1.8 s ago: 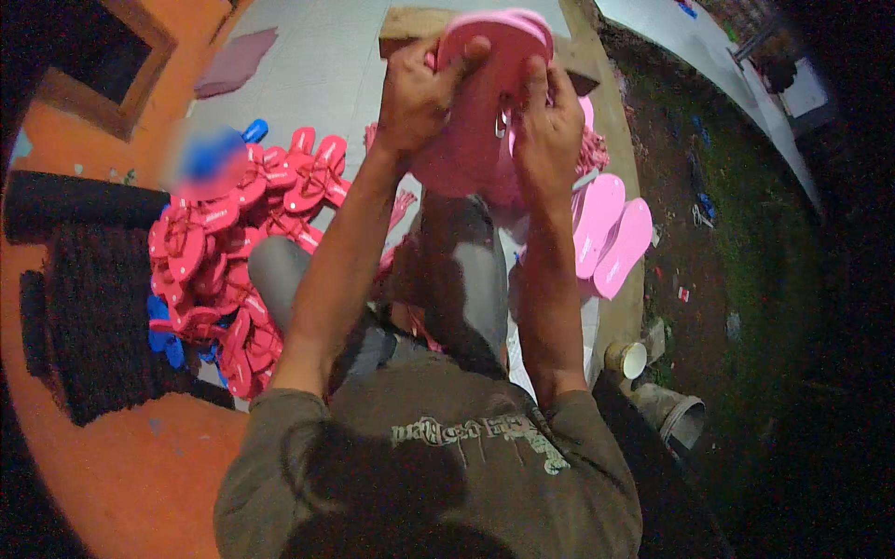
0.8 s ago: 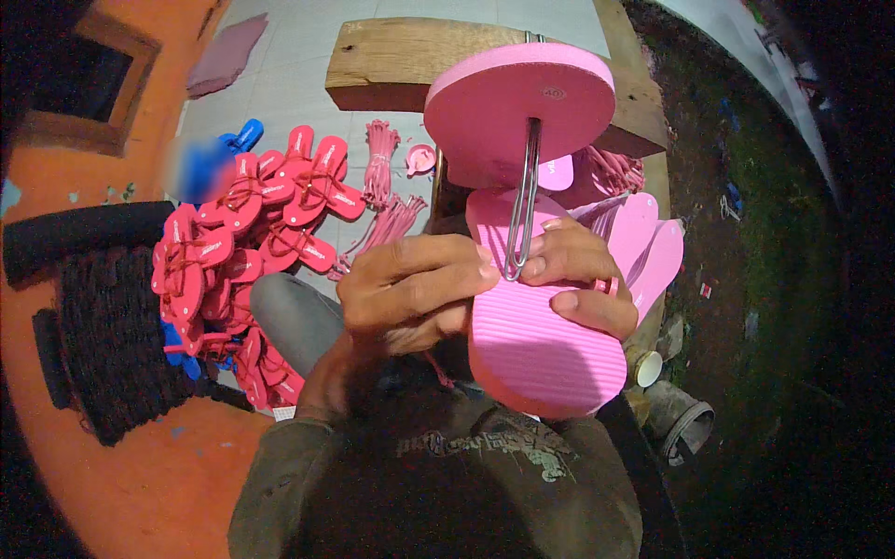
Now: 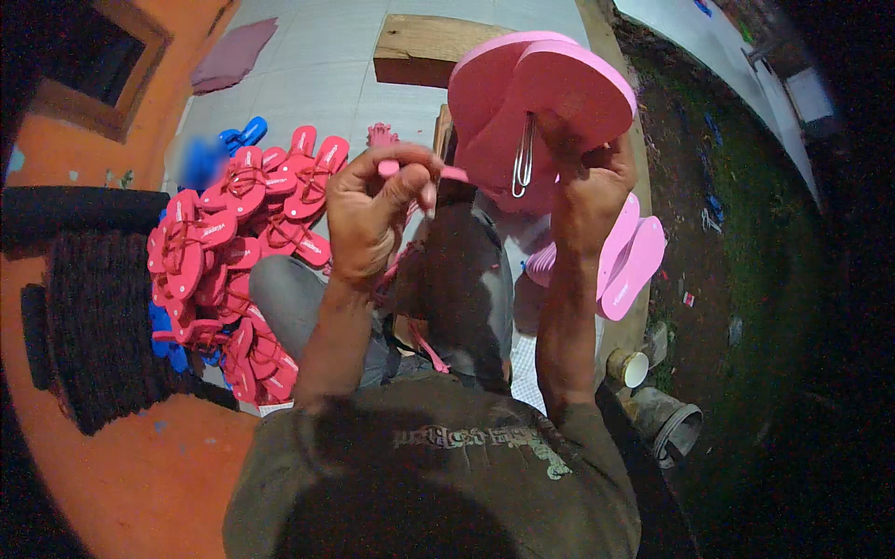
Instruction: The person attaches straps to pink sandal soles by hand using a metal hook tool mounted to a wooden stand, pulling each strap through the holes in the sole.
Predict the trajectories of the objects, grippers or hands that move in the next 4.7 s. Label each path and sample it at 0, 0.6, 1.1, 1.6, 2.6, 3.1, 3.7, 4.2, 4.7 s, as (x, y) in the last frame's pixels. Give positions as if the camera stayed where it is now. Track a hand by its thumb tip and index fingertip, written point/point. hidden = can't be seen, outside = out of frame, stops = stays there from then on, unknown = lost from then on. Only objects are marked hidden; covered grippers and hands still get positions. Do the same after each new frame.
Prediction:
pink sandal sole: (548, 126) (548, 119) (540, 123) (562, 157) (467, 251) (431, 313) (343, 249) (398, 261) (399, 296)
pink sandal strap: (427, 172) (501, 179) (518, 182) (481, 217) (423, 272) (436, 318) (349, 259) hidden hidden
pink sandal strap: (431, 354) (431, 354) (431, 354) (431, 354) (431, 354) hidden hidden (432, 313) (412, 272)
left hand: (424, 176)/(427, 149) (505, 177)/(499, 181) (492, 149)/(513, 155) (529, 98)/(512, 80) (471, 297)/(456, 284) (456, 351)/(446, 348) (304, 278)/(300, 267) (385, 264)/(372, 257) (358, 245)/(378, 239)
right hand: (547, 124)/(574, 98) (548, 117)/(568, 90) (548, 112)/(559, 81) (563, 152)/(563, 108) (481, 254)/(476, 248) (474, 294)/(472, 300) (421, 270)/(418, 268) (464, 330)/(464, 322) (461, 317)/(460, 307)

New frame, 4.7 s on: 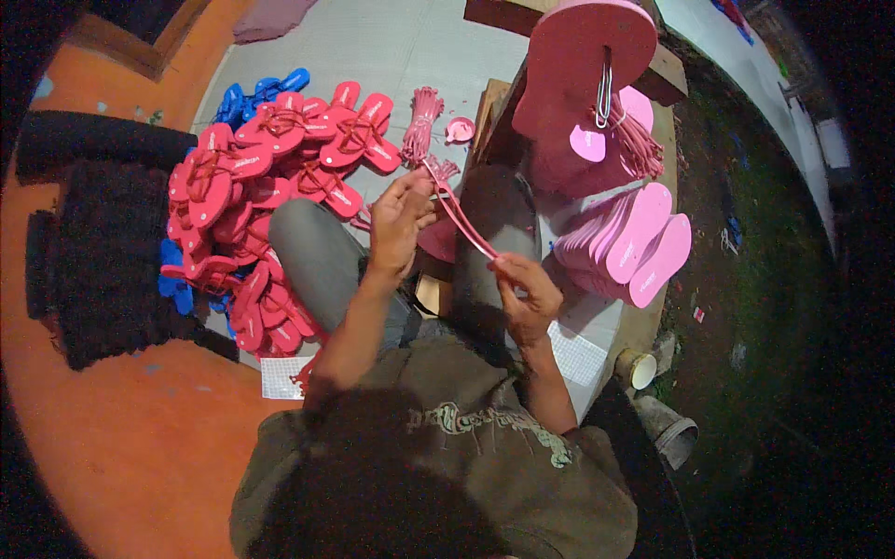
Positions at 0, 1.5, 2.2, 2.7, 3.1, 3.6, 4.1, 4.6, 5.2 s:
pink sandal sole: (580, 73) (582, 62) (580, 116) (547, 207) (536, 178) (558, 195) (568, 175) (595, 164) (573, 61)
pink sandal strap: (461, 217) (450, 100) (504, 193) (533, 255) (530, 254) hidden hidden hidden (512, 136)
left hand: (411, 181)/(430, 181) (572, 138)/(577, 127) (610, 55)/(595, 55) (506, 258)/(481, 198) (492, 211)/(513, 226) (544, 185)/(548, 163) (558, 171)/(580, 143) (573, 152)/(574, 108) (513, 114)/(503, 118)
right hand: (500, 273)/(502, 261) (616, 20)/(615, 27) (624, 68)/(612, 70) (559, 233)/(569, 206) (574, 233)/(590, 208) (572, 198)/(576, 174) (605, 184)/(605, 154) (614, 159)/(617, 140) (500, 164)/(506, 148)

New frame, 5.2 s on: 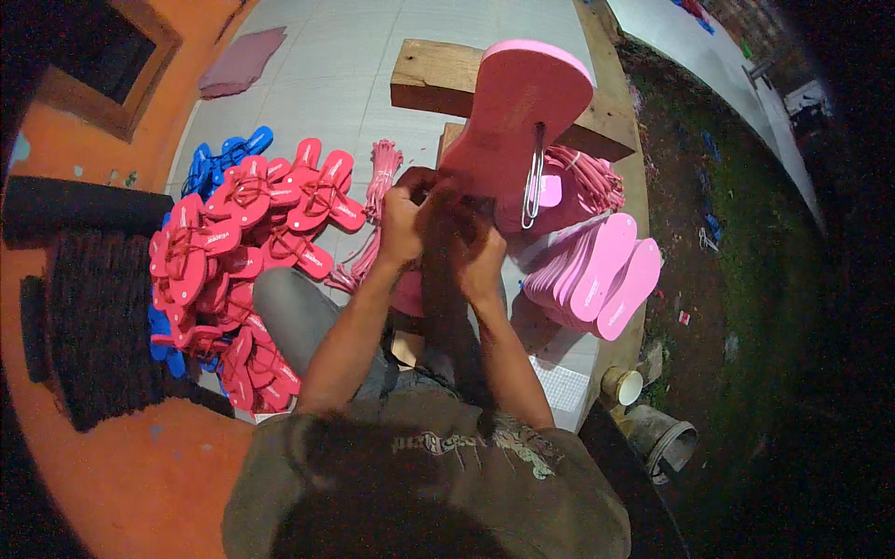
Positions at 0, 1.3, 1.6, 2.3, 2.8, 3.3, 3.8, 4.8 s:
pink sandal sole: (515, 126) (515, 126) (515, 126) (515, 126) (523, 115) (496, 123) (497, 125) (494, 166)
pink sandal strap: (454, 207) (471, 270) (485, 257) (471, 232) (477, 223) (471, 227) (476, 223) hidden
left hand: (452, 187)/(445, 187) (469, 272)/(464, 234) (467, 291)/(449, 241) (346, 253)/(358, 233) (519, 72)/(502, 56) (570, 79)/(542, 60) (566, 89)/(537, 64) (493, 123)/(494, 124)
right hand: (448, 231)/(453, 213) (477, 268)/(498, 224) (528, 248)/(524, 236) (590, 254)/(590, 247) (522, 175)/(515, 182) (547, 245)/(519, 234) (548, 235)/(518, 217) (538, 164)/(535, 147)

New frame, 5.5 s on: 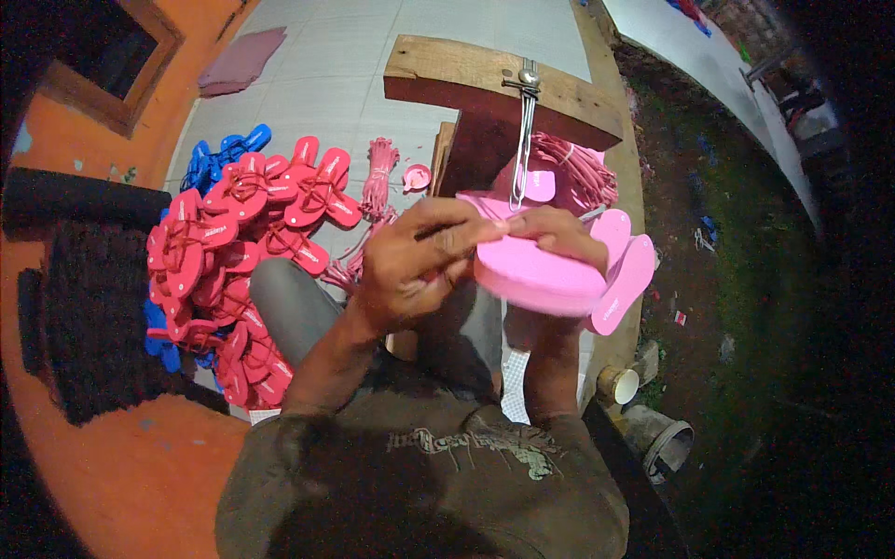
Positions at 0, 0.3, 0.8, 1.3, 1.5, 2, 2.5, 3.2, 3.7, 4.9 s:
pink sandal sole: (397, 290) (397, 290) (397, 290) (397, 290) (397, 290) (397, 290) (397, 290) hidden hidden (432, 340)
pink sandal sole: (529, 259) (524, 272) (536, 270) (539, 138) (534, 148) (538, 138) (534, 170) (500, 285) (430, 257) (384, 287)
pink sandal strap: hidden hidden hidden (442, 216) (433, 211) (499, 209) hidden hidden (408, 272) (378, 297)
left hand: (472, 255)/(492, 226) (478, 246)/(487, 222) (492, 239)/(494, 218) (440, 184)/(433, 182) (406, 181)/(409, 176) (500, 211)/(489, 212) (487, 142)/(497, 125) (457, 287)/(457, 260) (343, 266)/(357, 248) (337, 253)/(341, 247)
right hand: (525, 274)/(540, 241) (526, 263)/(544, 246) (550, 255)/(557, 244) (532, 139)/(568, 108) (543, 141)/(563, 105) (539, 125)/(559, 95) (545, 166)/(552, 140) (496, 291)/(501, 269) (497, 267)/(480, 256) (492, 313)/(501, 294)

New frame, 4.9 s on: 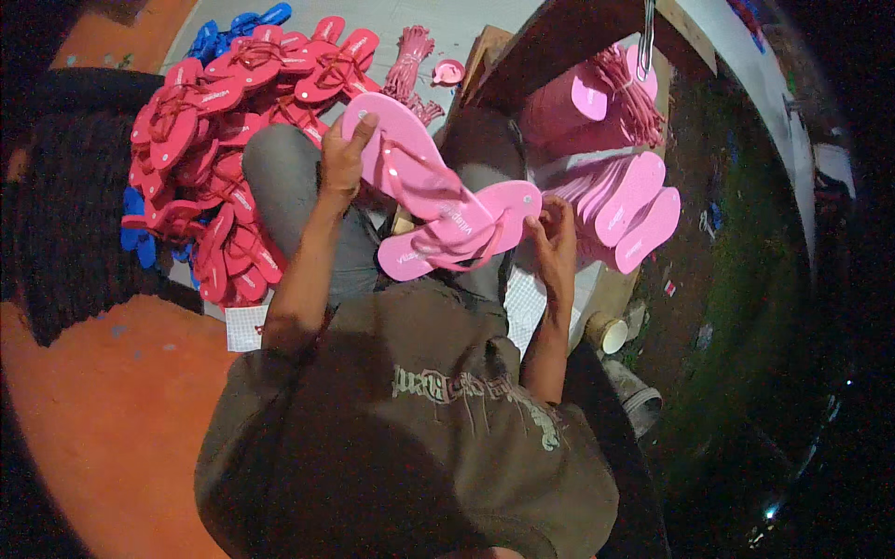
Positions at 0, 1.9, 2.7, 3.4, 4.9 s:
pink sandal sole: (461, 235) (429, 215) (376, 119) (337, 26) (249, 22)
pink sandal sole: (413, 168) (460, 214) (402, 90) (320, 13) (266, 17)
pink sandal strap: (468, 249) (434, 217) (375, 104) (324, 23) hidden
pink sandal strap: (408, 175) (459, 205) (385, 85) (311, 18) hidden
pink sandal sole: (629, 198) (629, 198) (629, 198) (629, 198) (605, 208)
left hand: (371, 115)/(374, 112) (410, 174)/(415, 163) (328, 100)/(341, 94) (282, 36)/(291, 29) (542, 192)/(532, 175)

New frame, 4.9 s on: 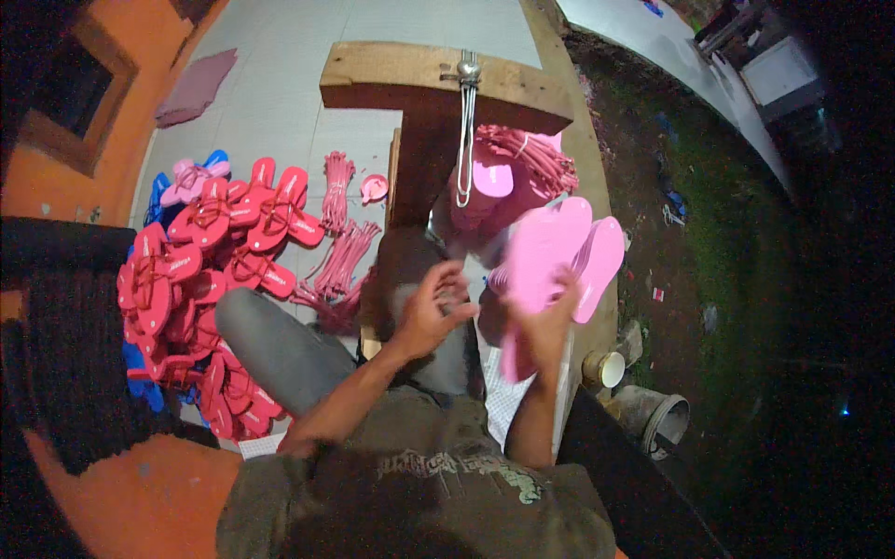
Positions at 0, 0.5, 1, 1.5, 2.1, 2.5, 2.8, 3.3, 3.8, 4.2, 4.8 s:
pink sandal sole: (534, 279) (465, 277) (461, 217) (465, 117) stops
pink sandal sole: (598, 268) (598, 268) (598, 268) (598, 268) (612, 257) (457, 289) (472, 268) (485, 240) (463, 138) stops
left hand: (463, 293)/(453, 278) (436, 298)/(441, 268) (439, 254)/(447, 229) (410, 125)/(324, 97) (440, 287)/(429, 272) (455, 290)/(441, 256) (448, 275)/(447, 244) (444, 230)/(432, 199) (307, 222)/(307, 230) (350, 257)/(347, 250) (353, 272)/(343, 263)
right hand: (510, 298)/(564, 269) (487, 296)/(483, 269) (515, 259)/(500, 233) (566, 162)/(622, 159) (597, 263)/(635, 270) (461, 306)/(500, 249) (479, 272)/(489, 241) (501, 222)/(521, 197) (432, 248)/(442, 236) (416, 266)/(423, 266) (417, 263)/(424, 264)

